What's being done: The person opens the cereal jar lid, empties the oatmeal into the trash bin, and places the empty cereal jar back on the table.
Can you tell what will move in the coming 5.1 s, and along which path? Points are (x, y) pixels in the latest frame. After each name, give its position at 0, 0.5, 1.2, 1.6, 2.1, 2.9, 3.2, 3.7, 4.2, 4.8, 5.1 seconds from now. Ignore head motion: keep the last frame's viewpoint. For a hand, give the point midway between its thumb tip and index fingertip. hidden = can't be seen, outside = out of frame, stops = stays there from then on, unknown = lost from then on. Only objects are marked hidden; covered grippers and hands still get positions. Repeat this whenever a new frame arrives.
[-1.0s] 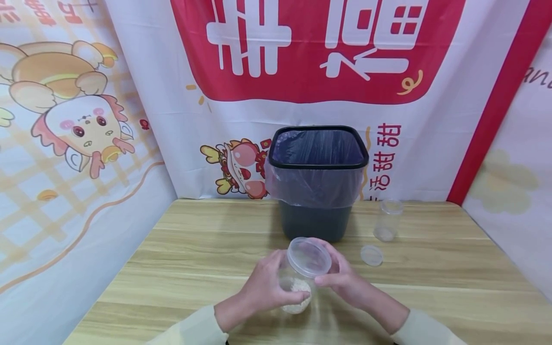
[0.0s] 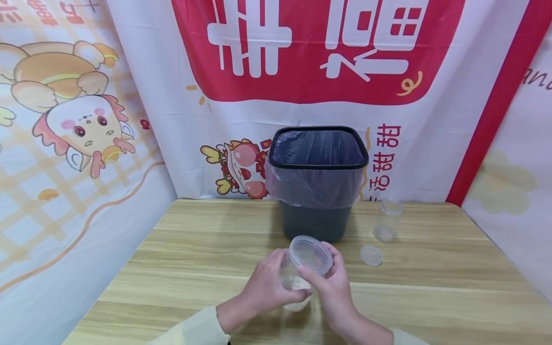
large clear plastic jar lid: (310, 254) (310, 253) (311, 253) (318, 247) (329, 240) (356, 227) (370, 225) (391, 222) (405, 221) (408, 226) (411, 233)
right hand: (307, 255) (307, 254) (308, 253) (315, 247) (326, 240) (353, 227) (365, 225) (385, 220) (401, 219) (401, 226) (401, 236)

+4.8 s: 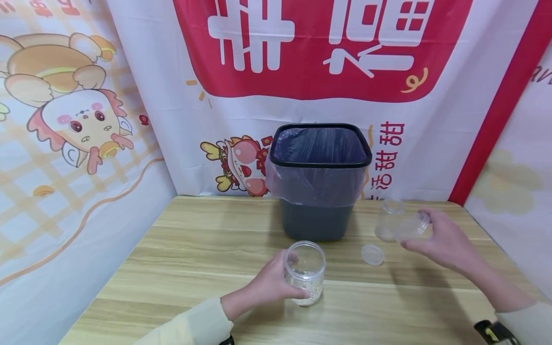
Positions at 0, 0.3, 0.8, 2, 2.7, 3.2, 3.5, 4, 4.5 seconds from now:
large clear plastic jar lid: (411, 226) (414, 233) (418, 247) (410, 260) stops
left hand: (299, 275) (299, 275) (299, 274) (299, 274) (299, 274) (300, 274) (299, 269) (301, 262) (302, 264)
right hand: (404, 226) (404, 237) (412, 255) (403, 259) (399, 261) unknown

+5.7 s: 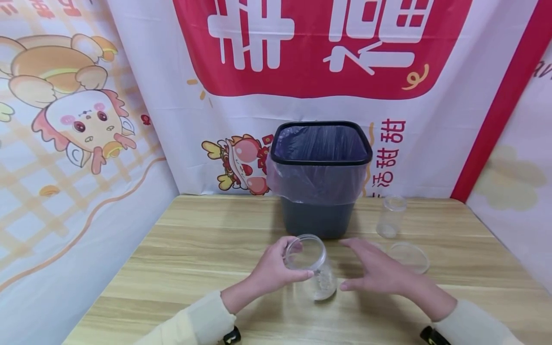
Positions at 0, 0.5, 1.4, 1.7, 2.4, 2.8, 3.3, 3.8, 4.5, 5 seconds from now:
clear plastic cereal jar: (313, 267) (319, 265) (319, 262) (320, 263) (324, 259) (331, 253) (339, 251) (345, 249) (365, 235) (381, 215)
left hand: (302, 257) (304, 257) (305, 258) (305, 257) (299, 249) (293, 229) (288, 191) (291, 168) (294, 162) (293, 160)
right hand: (336, 261) (329, 262) (317, 266) (317, 267) (320, 264) (329, 259) (335, 257) (341, 256) (360, 241) (375, 223)

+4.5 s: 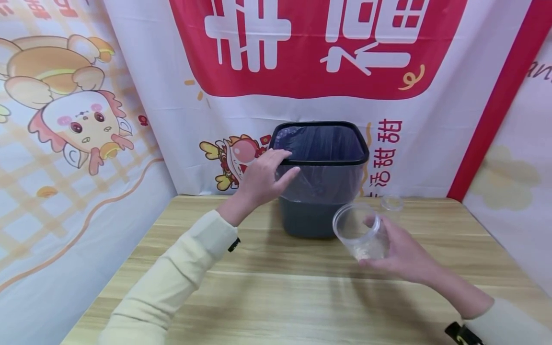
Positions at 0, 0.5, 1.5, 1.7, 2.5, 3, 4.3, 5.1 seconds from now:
clear plastic cereal jar: (362, 234) (377, 214) (384, 130) (376, 121) (353, 110) (348, 116) (339, 120) (335, 120)
right hand: (357, 240) (371, 222) (380, 141) (374, 132) (355, 118) (349, 121) (341, 117) (331, 117)

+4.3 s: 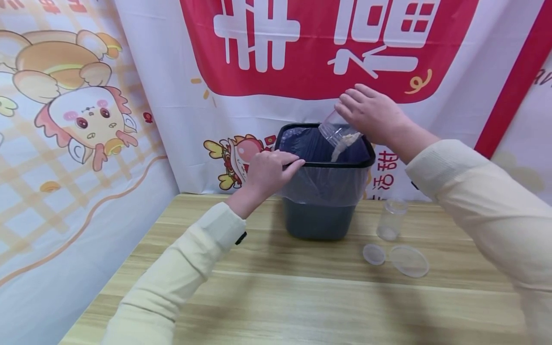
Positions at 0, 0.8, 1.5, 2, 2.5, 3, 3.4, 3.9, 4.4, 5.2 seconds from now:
clear plastic cereal jar: (347, 122) (343, 122) (338, 116) (335, 118) (335, 126) (335, 134) (332, 130) (330, 120) (330, 127) (340, 122)
right hand: (349, 119) (339, 119) (335, 116) (333, 116) (333, 117) (332, 128) (331, 124) (327, 121) (328, 121) (337, 117)

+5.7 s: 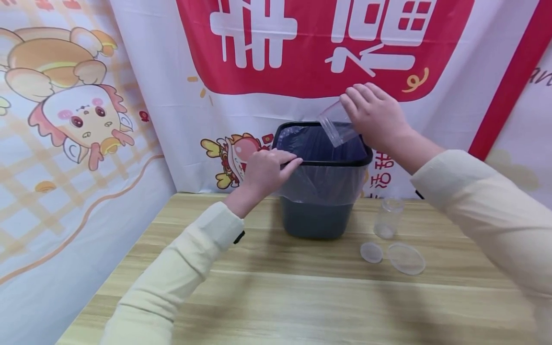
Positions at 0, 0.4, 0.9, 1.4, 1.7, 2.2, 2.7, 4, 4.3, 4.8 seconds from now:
clear plastic cereal jar: (347, 120) (356, 116) (368, 116) (385, 124) (392, 135) (401, 152) (399, 179) (343, 248) (334, 257) (322, 270)
right hand: (349, 113) (360, 115) (372, 121) (382, 132) (389, 142) (394, 158) (388, 185) (334, 254) (327, 261) (318, 274)

